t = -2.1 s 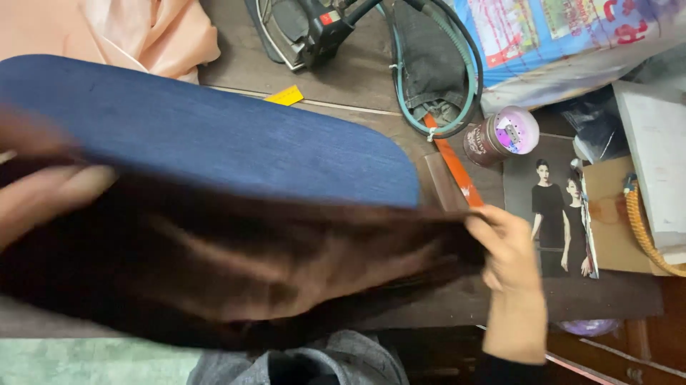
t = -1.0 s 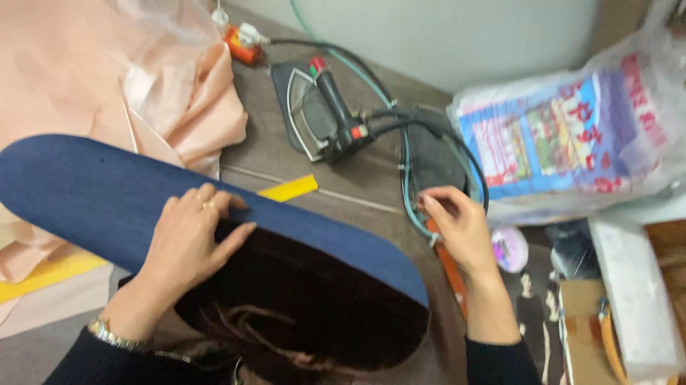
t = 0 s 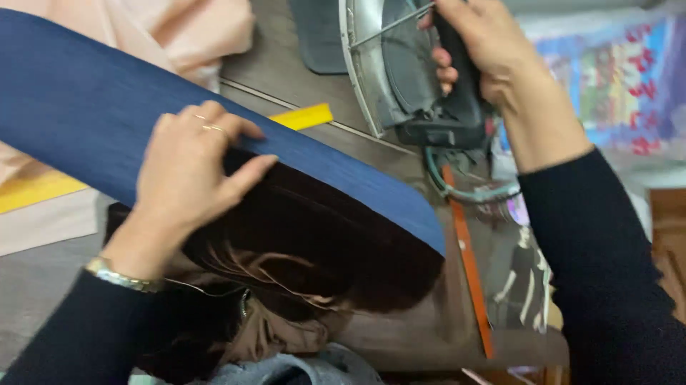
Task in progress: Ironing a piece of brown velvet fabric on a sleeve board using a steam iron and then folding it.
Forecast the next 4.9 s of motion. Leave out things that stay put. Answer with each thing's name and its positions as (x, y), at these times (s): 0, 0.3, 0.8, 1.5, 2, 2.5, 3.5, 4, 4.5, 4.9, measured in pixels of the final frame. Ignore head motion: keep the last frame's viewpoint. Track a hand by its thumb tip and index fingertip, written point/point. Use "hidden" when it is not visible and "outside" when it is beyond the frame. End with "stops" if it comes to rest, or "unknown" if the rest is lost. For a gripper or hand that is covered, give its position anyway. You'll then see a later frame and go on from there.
brown velvet garment: (284, 262) (288, 268) (277, 265) (266, 265) (265, 272) (256, 288) (256, 284) (249, 282) (261, 275) (274, 268)
steam iron with red knob: (418, 75) (502, 218) (480, 294) (389, 211) (398, 220) (390, 228) (384, 221) (406, 234) (450, 262) (505, 309)
left hand: (272, 160)/(255, 140) (271, 168)/(257, 146) (246, 164)/(208, 163) (235, 170)/(221, 138) (188, 155)/(172, 161) (208, 166)/(175, 171) (208, 167)/(177, 170) (225, 169)/(178, 171) stops
right hand: outside/(425, 27) (571, 186)/(559, 237) (493, 295)/(505, 307) (392, 210)/(416, 214) (395, 208)/(442, 222) (379, 213)/(443, 223) (378, 204)/(420, 220) (400, 213)/(455, 227) (449, 243)/(499, 260) (517, 296)/(556, 318)

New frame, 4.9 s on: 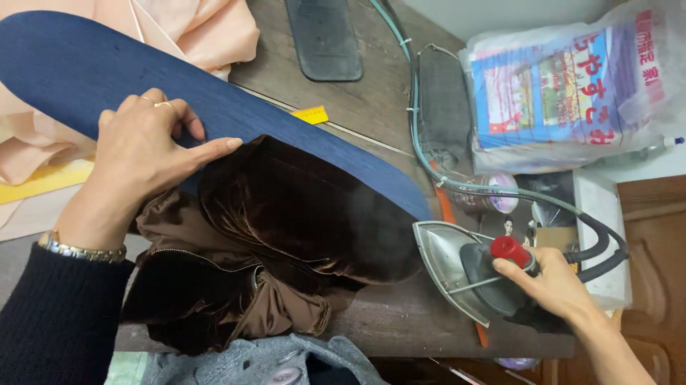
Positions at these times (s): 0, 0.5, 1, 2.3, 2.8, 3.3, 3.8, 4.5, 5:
brown velvet garment: (279, 235) (269, 236) (272, 235) (279, 197) (296, 213) (316, 234) (319, 245) (325, 248) (314, 241)
steam iron with red knob: (488, 276) (401, 201) (416, 211) (340, 49) (347, 55) stops
left hand: (237, 140)/(197, 145) (239, 140)/(199, 145) (233, 138)/(195, 139) (236, 145)/(195, 146) (278, 137)/(262, 129) (325, 182)/(318, 175) (348, 210)/(343, 202) (348, 208)/(344, 201) (286, 176)/(280, 167)
right hand: (497, 262)/(532, 277) (402, 186)/(433, 203) (418, 198)/(442, 212) (338, 14)/(353, 14) (389, 168)/(384, 164) (377, 206)/(380, 195) (372, 211)/(369, 225) (357, 205)/(350, 193) (416, 246)/(417, 229)

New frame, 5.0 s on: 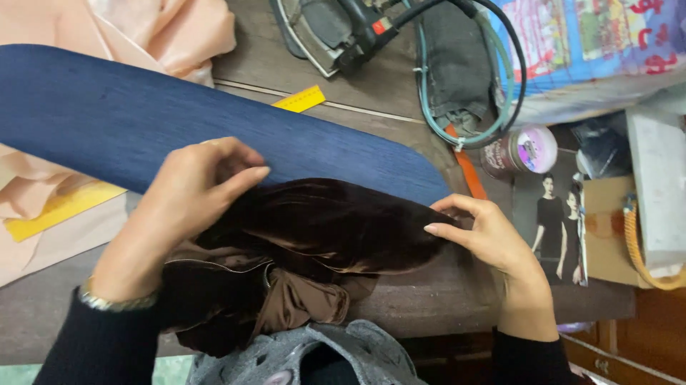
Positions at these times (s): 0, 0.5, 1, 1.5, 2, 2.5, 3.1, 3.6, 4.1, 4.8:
brown velvet garment: (311, 241) (304, 249) (284, 289) (373, 320) (340, 262) (320, 287) (317, 288) (298, 237) (303, 227) (315, 228)
left hand: (266, 179)/(261, 168) (237, 224)/(232, 207) (276, 252)/(273, 250) (324, 303)/(318, 297) (274, 246)/(258, 243) (252, 313)/(244, 309) (212, 198)/(195, 187) (235, 136)/(227, 157) (239, 141)/(217, 135) (299, 199)/(300, 152)
right hand: (428, 229)/(428, 210) (411, 194)/(409, 189) (337, 237)/(352, 253) (655, 348)/(606, 340) (502, 238)/(495, 228) (517, 218)/(510, 211) (493, 253)/(485, 256) (459, 224)/(458, 216) (457, 198)/(461, 179) (349, 240)/(360, 193)

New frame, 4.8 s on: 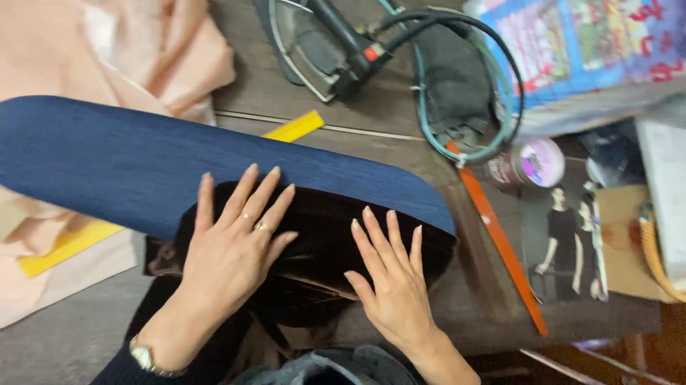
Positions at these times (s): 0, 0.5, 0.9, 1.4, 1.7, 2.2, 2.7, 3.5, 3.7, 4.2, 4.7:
brown velvet garment: (311, 262) (300, 263) (299, 247) (275, 255) (278, 257) (269, 272) (271, 270) (264, 275) (257, 283) (252, 287) (263, 281)
steam iron with red knob: (324, 48) (324, 48) (324, 48) (318, 40) (368, 62) (491, 236) (520, 268) (467, 242) (422, 219) (365, 202) (473, 235)
left hand: (294, 234)/(293, 187) (237, 192)/(204, 126) (238, 185)/(204, 125) (234, 181)/(200, 123) (242, 179)/(212, 122) (236, 190)/(207, 127) (233, 201)/(208, 133) (223, 202)/(209, 137) stops
right hand: (347, 271)/(355, 224) (478, 223)/(476, 193) (331, 33)/outside outside/(312, 17) (363, 2)/(369, 27) (514, 230)/(512, 229) (527, 268)/(545, 280) (473, 239)/(491, 249) (422, 215)/(451, 226) (353, 195)/(385, 200) (475, 233)/(491, 241)

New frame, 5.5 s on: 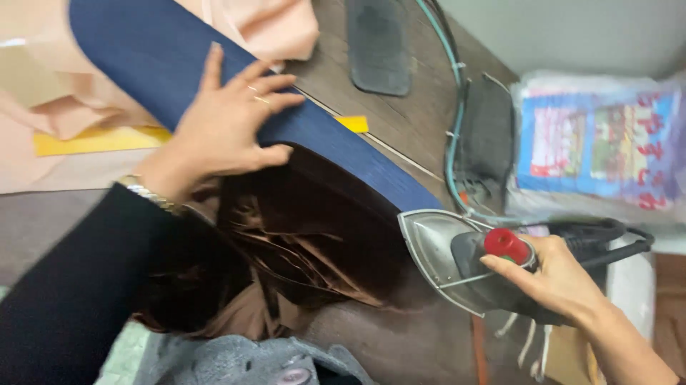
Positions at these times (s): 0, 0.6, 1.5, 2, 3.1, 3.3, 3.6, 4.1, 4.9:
brown velvet garment: (289, 246) (284, 248) (286, 247) (283, 246) (286, 247) (279, 245) (306, 247) (295, 187) (312, 218)
steam iron with red knob: (477, 262) (459, 240) (446, 230) (445, 225) (407, 207) (461, 250) (500, 265) (419, 64) (401, 79)
right hand: (487, 259)/(497, 273) (467, 235)/(485, 246) (455, 219)/(481, 233) (450, 212)/(476, 231) (406, 191)/(452, 211) (465, 241)/(471, 251) (509, 248)/(518, 263) (421, 27)/(432, 47) (478, 171)/(465, 170)

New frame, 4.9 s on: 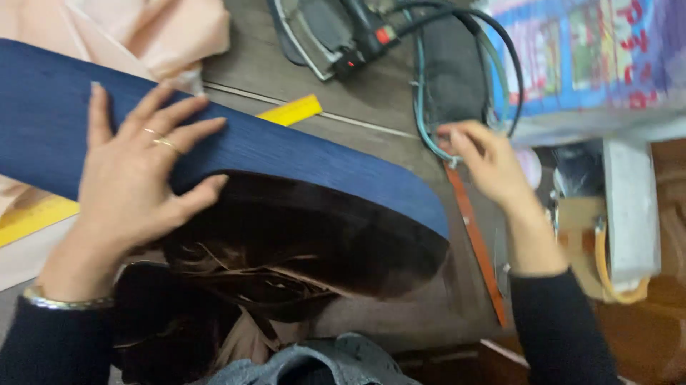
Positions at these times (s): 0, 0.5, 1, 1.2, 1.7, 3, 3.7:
brown velvet garment: (279, 251) (311, 264) (323, 273) (328, 284) (331, 298) (333, 272) (312, 264)
left hand: (224, 182)/(222, 121) (301, 207)/(298, 166) (315, 219)/(305, 209) (303, 231)/(305, 227) (312, 260)/(305, 260) (351, 187)/(344, 180) (279, 187)/(266, 148)
right hand: (452, 134)/(439, 133) (442, 244)/(447, 230) (449, 256)/(452, 256) (458, 268)/(457, 268) (456, 278)/(441, 271) (460, 255)/(452, 247) (430, 287)/(432, 263)

